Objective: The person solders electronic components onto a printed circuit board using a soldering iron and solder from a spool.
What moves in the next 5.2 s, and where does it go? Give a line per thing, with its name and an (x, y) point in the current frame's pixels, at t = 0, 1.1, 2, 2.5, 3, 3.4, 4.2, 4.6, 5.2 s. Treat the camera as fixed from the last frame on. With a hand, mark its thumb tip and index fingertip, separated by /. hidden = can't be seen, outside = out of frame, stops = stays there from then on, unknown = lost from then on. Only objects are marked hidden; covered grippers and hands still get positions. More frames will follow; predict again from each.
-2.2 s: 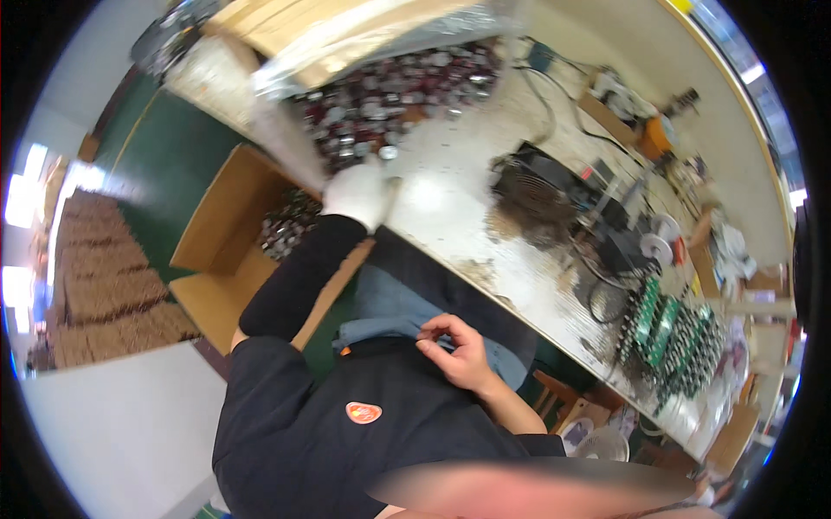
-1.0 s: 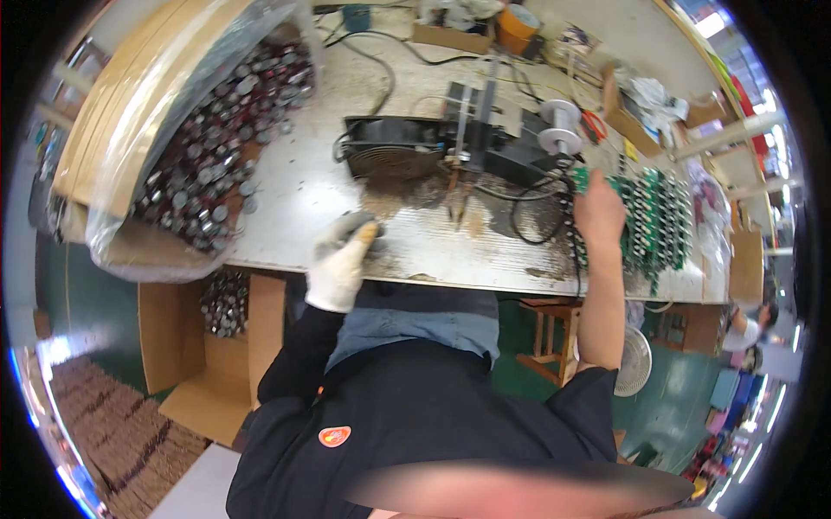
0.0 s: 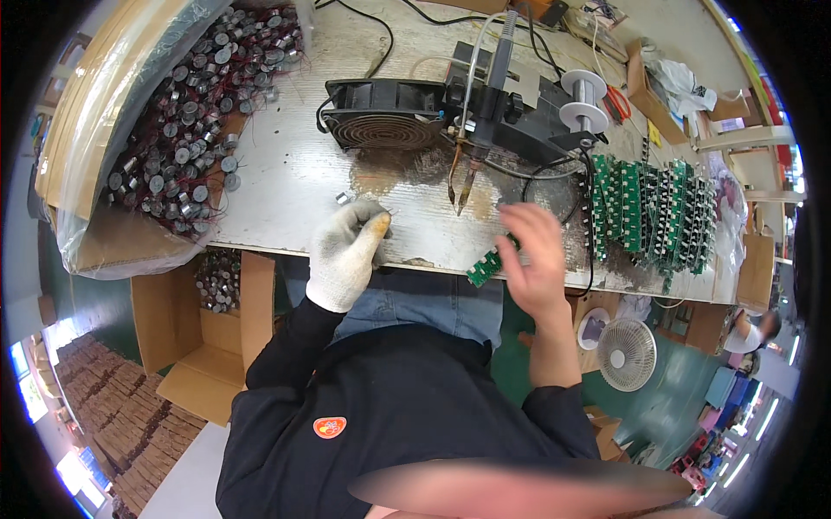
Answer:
green circuit board strip: (493, 261) (453, 263) (456, 260) (452, 264) (454, 263) (452, 265) (474, 231) stops
small round metal component with wires: (343, 199) hidden hidden hidden hidden (380, 202) (401, 188) stops
left hand: (385, 218)/(388, 220) (438, 221)/(439, 227) (441, 213)/(443, 221) (440, 220)/(440, 227) (444, 219)/(444, 225) (443, 221)/(442, 229) (231, 138)/(208, 127) (223, 132)/(221, 124) (291, 166)/(275, 163)
right hand: (506, 239)/(509, 219) (465, 245)/(470, 230) (469, 241)/(476, 227) (465, 246)/(472, 232) (467, 247)/(474, 230) (464, 248)/(473, 233) (474, 231)/(495, 195) stops

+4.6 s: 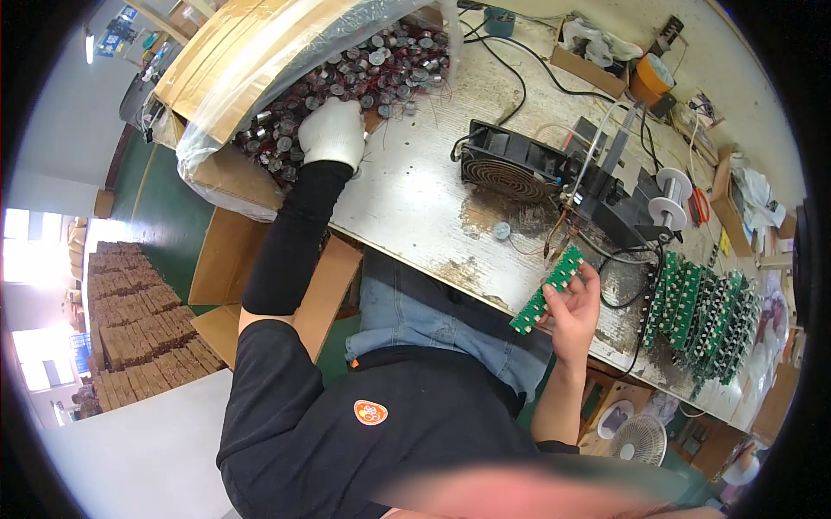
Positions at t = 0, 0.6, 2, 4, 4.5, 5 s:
green circuit board strip: (547, 291) (548, 290) (547, 288) (531, 298) stops
left hand: (355, 124)/(354, 116) (411, 178)/(397, 170) (449, 235)/(441, 219) (524, 266)/(520, 273) (530, 260)/(526, 272) (526, 268)/(521, 273)
right hand: (549, 289)/(575, 263) (551, 288)/(576, 263) (545, 293)/(575, 260) (529, 310)/(558, 268) stops

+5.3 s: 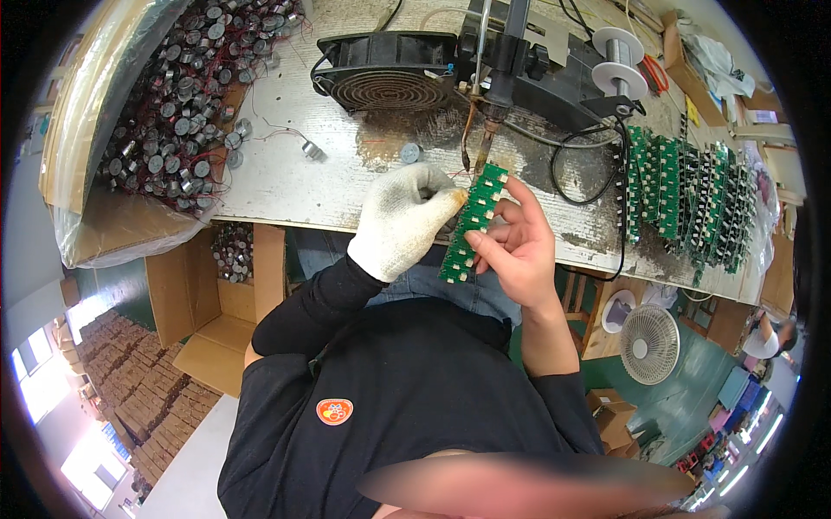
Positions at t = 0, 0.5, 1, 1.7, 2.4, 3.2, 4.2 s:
green circuit board strip: (474, 221) (475, 221) (473, 225) (481, 218) (478, 212) (474, 206) (480, 203)
small round metal component with wires: (312, 151) (312, 151) (312, 151) (307, 151) (296, 158) hidden hidden
left hand: (458, 195)/(452, 199) (461, 193)/(457, 198) (456, 196)/(452, 199) (322, 155)/(305, 148) (316, 149)/(299, 147) (443, 222)/(446, 210) (458, 197)/(453, 200)

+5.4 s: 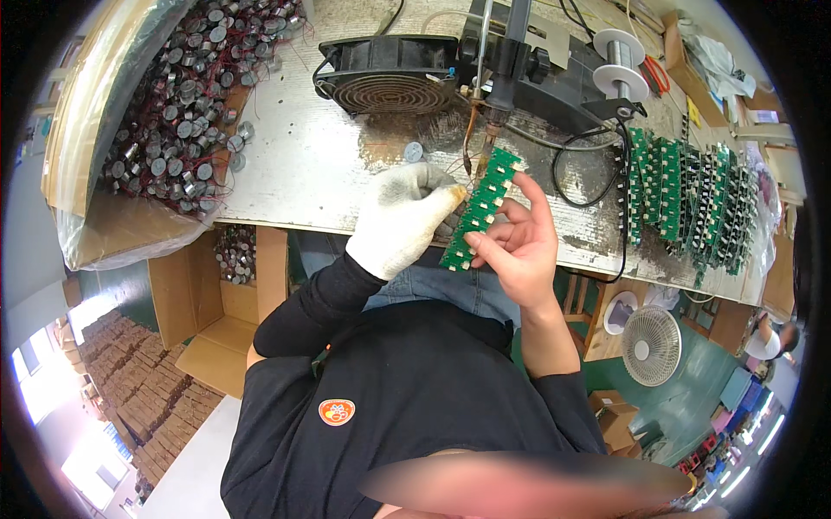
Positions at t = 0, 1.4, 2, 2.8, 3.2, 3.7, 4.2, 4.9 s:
green circuit board strip: (482, 209) (496, 195) stops
left hand: (459, 189)/(460, 195) (260, 161)/(241, 166) (247, 140)/(237, 136) (409, 192)/(404, 184) (454, 205)/(447, 205) stops
right hand: (475, 239)/(511, 173) (489, 216)/(523, 161) (489, 216)/(523, 161) (482, 222)/(519, 160) stops

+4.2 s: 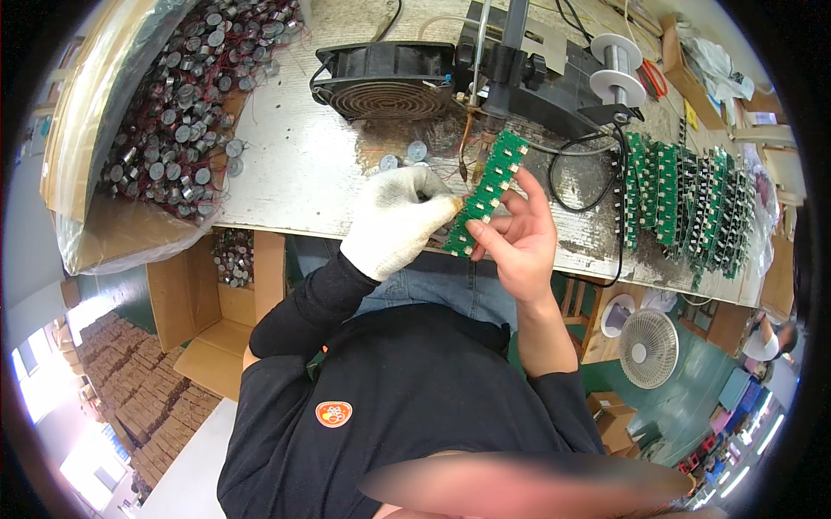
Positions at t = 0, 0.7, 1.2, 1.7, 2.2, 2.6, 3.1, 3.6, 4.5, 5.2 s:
left hand: (450, 203)/(444, 206) (453, 204)/(446, 207) (451, 205)/(448, 208) (451, 190)/(450, 199) (453, 188)/(448, 197) (449, 210)/(435, 178) (206, 176)/(195, 165) (223, 135)/(227, 124) (319, 153)/(334, 153) (439, 214)/(438, 207)

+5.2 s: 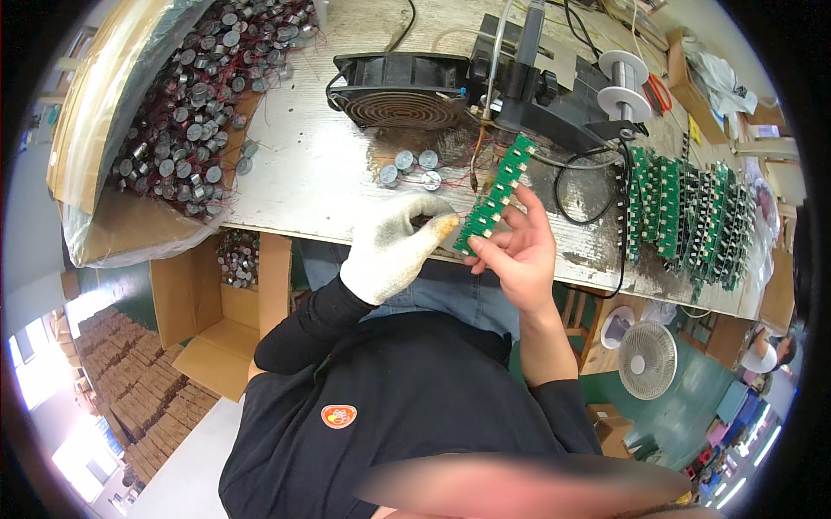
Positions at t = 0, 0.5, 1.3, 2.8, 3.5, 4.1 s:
small round metal component with wires: (248, 148) (248, 148) (248, 148) hidden (237, 169) hidden
left hand: (448, 223)/(446, 216) (456, 213)/(457, 211) (457, 207)/(460, 212) (269, 146)/(252, 142) (301, 169)/(294, 166) (403, 196)/(407, 193)
right hand: (477, 243)/(511, 181) (482, 239)/(514, 178) (480, 241)/(514, 182) (490, 226)/(521, 177) (489, 229)/(519, 177) (487, 233)/(517, 177)

